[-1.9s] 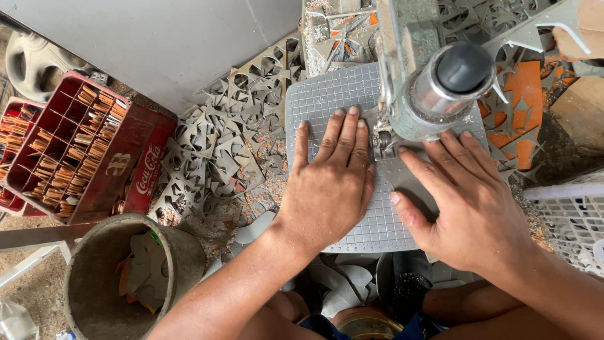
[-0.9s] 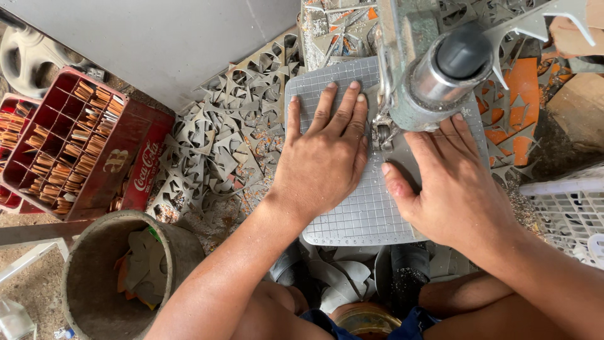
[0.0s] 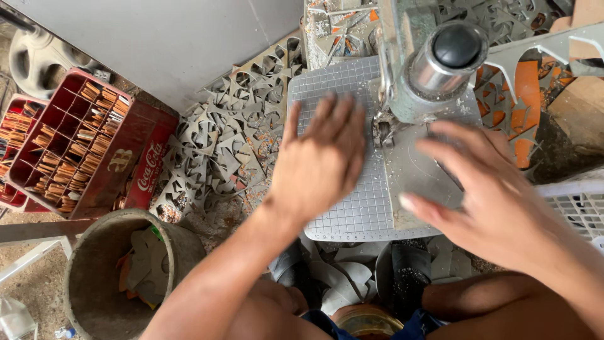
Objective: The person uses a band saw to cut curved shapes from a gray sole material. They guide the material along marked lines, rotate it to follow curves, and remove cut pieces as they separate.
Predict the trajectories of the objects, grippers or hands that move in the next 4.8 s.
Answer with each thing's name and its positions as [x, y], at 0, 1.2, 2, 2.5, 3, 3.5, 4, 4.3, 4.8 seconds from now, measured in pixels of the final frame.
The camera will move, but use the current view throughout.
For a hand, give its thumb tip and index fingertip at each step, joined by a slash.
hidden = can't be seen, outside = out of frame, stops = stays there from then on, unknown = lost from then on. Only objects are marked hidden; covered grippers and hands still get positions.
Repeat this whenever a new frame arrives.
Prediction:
gray sheet remnant with jagged strip: [422, 175] [408, 161] [405, 153] [402, 148] [402, 139] [404, 135] [403, 146] [410, 142] [413, 140]
left hand: [365, 136]/[364, 99] [380, 208]/[379, 180] [381, 189]/[372, 164] [375, 177]/[365, 155] [364, 163]/[358, 140] [358, 148]/[356, 125] [357, 141]/[354, 122] [372, 182]/[362, 147] [364, 162]/[362, 132]
right hand: [412, 198]/[424, 145] [413, 214]/[418, 175] [403, 195]/[417, 160] [395, 185]/[412, 149] [387, 176]/[401, 146] [380, 164]/[402, 138] [422, 170]/[423, 130] [424, 168]/[423, 114] [417, 167]/[427, 132]

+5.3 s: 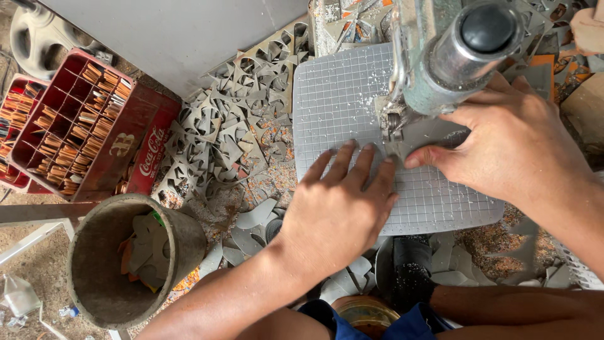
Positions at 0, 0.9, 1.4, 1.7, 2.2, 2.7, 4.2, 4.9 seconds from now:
gray sheet remnant with jagged strip: [427, 134] [429, 149] [428, 146] [428, 143] [426, 136] [425, 132] hidden [492, 172]
left hand: [389, 199]/[385, 159] [384, 206]/[367, 155] [380, 184]/[366, 143] [377, 175]/[365, 135] [374, 163]/[362, 124] [373, 156]/[361, 119] [364, 135]/[366, 103] [372, 133]/[372, 136]
right hand: [413, 165]/[428, 107] [429, 178]/[449, 137] [416, 174]/[451, 135] [415, 168]/[448, 125] [411, 159]/[446, 123] [409, 151]/[448, 114] [544, 165]/[561, 138] [498, 189]/[519, 182]

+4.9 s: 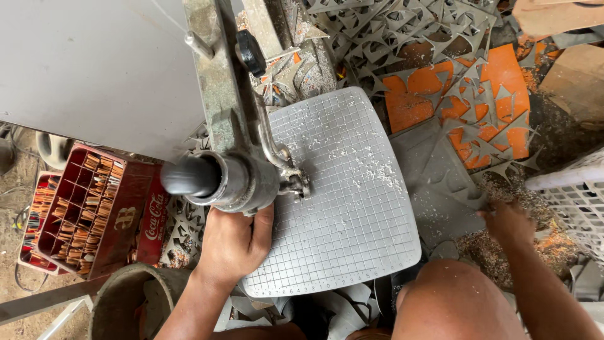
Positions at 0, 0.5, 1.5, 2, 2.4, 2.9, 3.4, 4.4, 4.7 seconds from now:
gray sheet remnant with jagged strip: [455, 186] [456, 18] hidden hidden hidden hidden hidden hidden hidden
large gray sheet with marked curves: [436, 184] [436, 184] [473, 156] [455, 270] outside [279, 321] [273, 313] [250, 283] [217, 267]
left hand: [266, 205]/[270, 205] [263, 207]/[267, 203] [257, 208]/[263, 204] [218, 293]/[171, 232] outside outside outside outside/[182, 332] [138, 329]/[147, 311]
right hand: [464, 203]/[486, 190] [469, 48]/[479, 27] [523, 152]/[560, 154] unknown

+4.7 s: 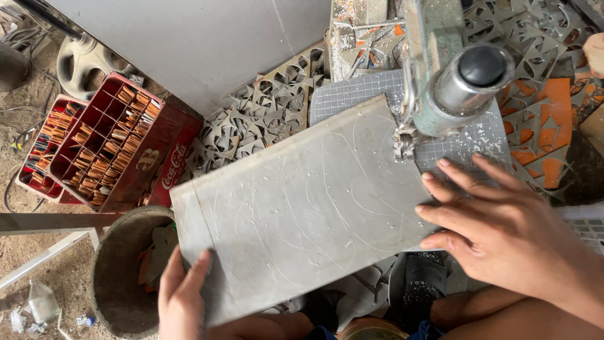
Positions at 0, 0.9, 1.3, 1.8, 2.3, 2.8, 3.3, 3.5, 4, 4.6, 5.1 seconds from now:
large gray sheet with marked curves: [302, 208] [290, 156] [292, 150] [292, 148] [291, 146] [292, 141] [291, 137] [292, 133] [293, 127] [290, 120] [290, 117]
left hand: [203, 254]/[204, 241] [379, 236]/[364, 154] [377, 231]/[361, 155] [381, 230]/[363, 150] [380, 227]/[366, 148] [381, 223]/[375, 154] [382, 216]/[375, 155] [381, 211]/[377, 151] [385, 202]/[378, 142] [385, 195]/[379, 142] [386, 191]/[381, 138]
right hand: [431, 248]/[427, 213] [402, 242]/[426, 155] [406, 237]/[431, 153] [406, 233]/[433, 149] [406, 227]/[435, 136] [403, 224]/[434, 128] [401, 215]/[423, 111] [401, 213]/[416, 110] [403, 204]/[416, 122] [405, 194]/[409, 79] [405, 190]/[401, 78]

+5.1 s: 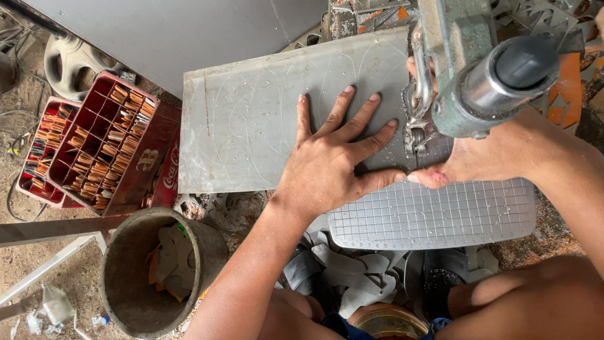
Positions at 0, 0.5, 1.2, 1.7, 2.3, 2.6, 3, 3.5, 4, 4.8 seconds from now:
large gray sheet with marked curves: [297, 113] [292, 127] [292, 170] [297, 204] [299, 206] [300, 199] [297, 200] [300, 204] [298, 206] [309, 214]
left hand: [402, 185]/[393, 131] [409, 181]/[390, 127] [421, 176]/[388, 130] [430, 175]/[383, 134] [397, 207]/[393, 155] [401, 195]/[384, 148] [402, 190]/[380, 146] [404, 186]/[379, 142] [404, 181]/[378, 138] [397, 168]/[373, 122]
right hand: [419, 182]/[413, 66] [420, 178]/[406, 65] [433, 172]/[407, 74] [439, 162]/[432, 110] [476, 137]/[487, 99] [443, 196]/[442, 149] [443, 192]/[442, 143] [441, 189]/[442, 143] [438, 184]/[443, 140] [464, 137]/[487, 96]

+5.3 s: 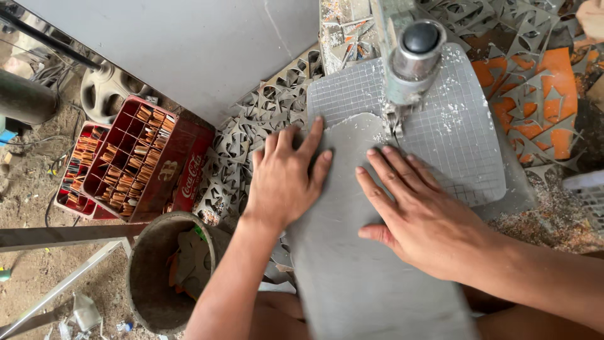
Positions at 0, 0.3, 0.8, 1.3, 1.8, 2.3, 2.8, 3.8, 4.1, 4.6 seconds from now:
large gray sheet with marked curves: [368, 246] [438, 263] [455, 244] [452, 234] [447, 223] [450, 215] [464, 219] [463, 194] [466, 183] [464, 175]
left hand: [329, 151]/[317, 114] [351, 214]/[330, 171] [407, 267]/[370, 184] unknown
right hand: [361, 232]/[365, 169] [391, 246]/[398, 167] [418, 247]/[412, 157] [419, 237]/[411, 152] [423, 223]/[409, 143] [423, 212]/[411, 137] [424, 203]/[412, 136] [423, 180]/[418, 121] [424, 172]/[417, 114] [420, 159]/[418, 109]

